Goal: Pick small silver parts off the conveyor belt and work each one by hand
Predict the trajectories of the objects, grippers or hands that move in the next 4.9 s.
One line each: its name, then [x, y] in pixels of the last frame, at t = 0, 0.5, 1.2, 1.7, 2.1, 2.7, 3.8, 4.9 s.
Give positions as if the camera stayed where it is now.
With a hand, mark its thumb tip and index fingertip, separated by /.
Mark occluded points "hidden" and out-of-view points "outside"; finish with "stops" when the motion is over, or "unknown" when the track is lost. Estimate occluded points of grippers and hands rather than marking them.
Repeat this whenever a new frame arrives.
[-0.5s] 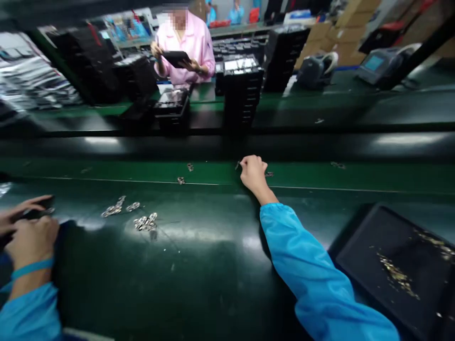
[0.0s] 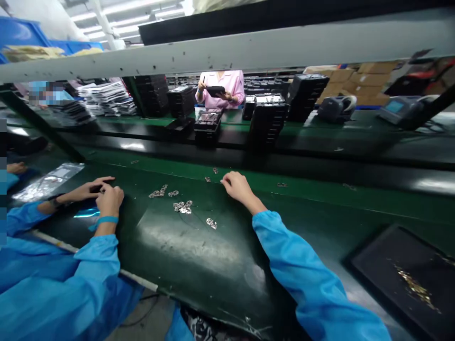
small silver part: [208, 179] [208, 179] [270, 212] [258, 211] [265, 215] [265, 218] stops
right hand: [222, 183]/[223, 185] [210, 179]/[211, 176] [273, 210]/[272, 217] [271, 213]/[271, 218] [275, 217]/[275, 220] stops

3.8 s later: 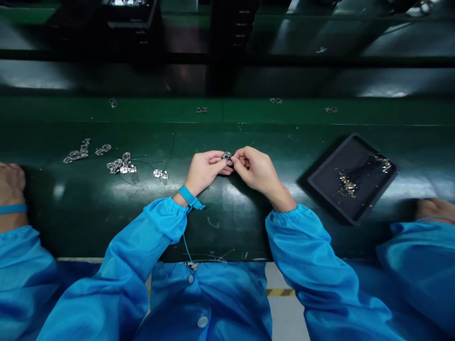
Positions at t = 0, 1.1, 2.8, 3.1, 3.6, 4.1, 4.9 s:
small silver part: [227, 156] [228, 159] hidden [185, 105] stops
small silver part: [202, 110] [202, 110] [174, 104] [207, 139] [221, 156] [223, 152] [224, 150]
right hand: [234, 161]/[234, 161] [234, 159]/[235, 162] [182, 102]/[184, 105] [213, 128]/[224, 136] [236, 151]/[236, 149] [234, 153]/[231, 153] [231, 157]/[229, 158]

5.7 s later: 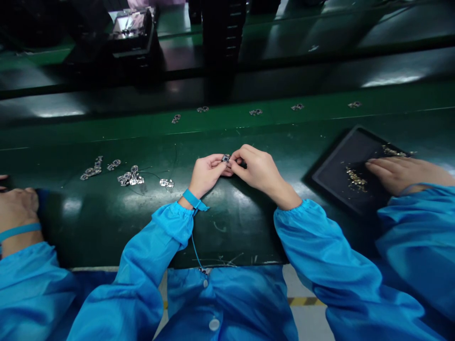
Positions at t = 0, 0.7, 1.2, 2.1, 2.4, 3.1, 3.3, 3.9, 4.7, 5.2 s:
small silver part: [226, 159] [226, 159] [225, 162] [147, 135] [118, 127] stops
small silver part: [203, 109] [203, 109] [203, 109] [203, 109] [203, 109] [166, 158] stops
small silver part: [255, 112] [255, 112] [255, 112] [255, 112] [255, 112] [255, 112] [195, 123] [201, 154] [227, 157] [227, 161]
right hand: [232, 162]/[232, 162] [233, 161]/[234, 160] [233, 159]/[233, 162] [177, 123]/[182, 125] [170, 113]/[177, 109] [170, 151]/[182, 155] [206, 129]/[214, 129] [227, 147]/[228, 149] [238, 164]/[236, 163] [237, 167]/[234, 168]

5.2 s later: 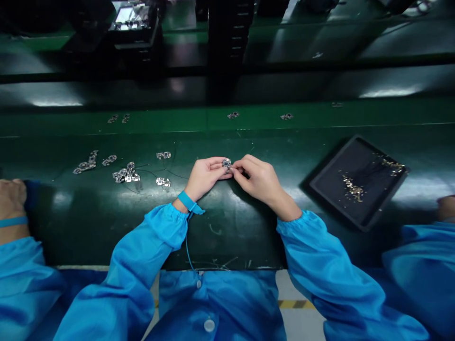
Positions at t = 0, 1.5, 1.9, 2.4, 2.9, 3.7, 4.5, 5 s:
small silver part: [227, 164] [228, 167] [229, 169] [227, 171] [223, 117] hidden [218, 120] [218, 120]
small silver part: [287, 117] [287, 117] [287, 117] [287, 117] [240, 126] [176, 139] [230, 157] [236, 163]
left hand: [233, 167]/[231, 161] [235, 173]/[237, 167] [233, 173]/[237, 172] [234, 175]/[235, 169] [229, 169]/[230, 161] [199, 144]/[214, 148] [231, 163]/[231, 159] [232, 167]/[233, 162]
right hand: [235, 169]/[233, 171] [234, 169]/[235, 168] [232, 170]/[236, 173] [236, 170]/[235, 171] [233, 122]/[235, 124] [200, 130]/[206, 135] [234, 169]/[231, 169] [238, 167]/[236, 169]

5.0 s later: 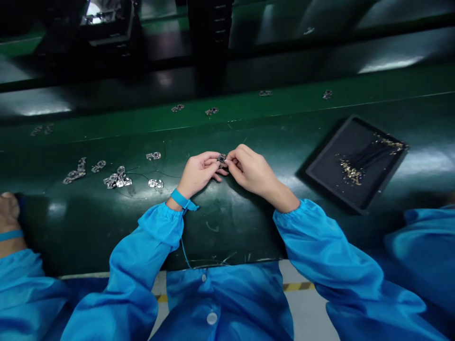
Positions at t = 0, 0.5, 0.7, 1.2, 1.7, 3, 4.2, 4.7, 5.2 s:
small silver part: [211, 111] [211, 111] [211, 111] [211, 111] [211, 111] [211, 111] [211, 111] [117, 131] [90, 131]
small silver part: [223, 160] [220, 159] [220, 160] [221, 161] [221, 161] [222, 162] [210, 118] [202, 124] hidden
left hand: [223, 163]/[224, 158] [225, 163]/[225, 160] [224, 165]/[225, 161] [225, 166]/[225, 162] [226, 166]/[226, 162] [225, 168]/[228, 165] [218, 162]/[218, 151] unknown
right hand: [230, 162]/[228, 164] [227, 165]/[228, 167] [227, 165]/[228, 167] [226, 166]/[227, 167] [228, 165]/[228, 165] [226, 166]/[228, 166] [217, 118]/[221, 121] [156, 132]/[162, 127] [169, 124]/[172, 123]

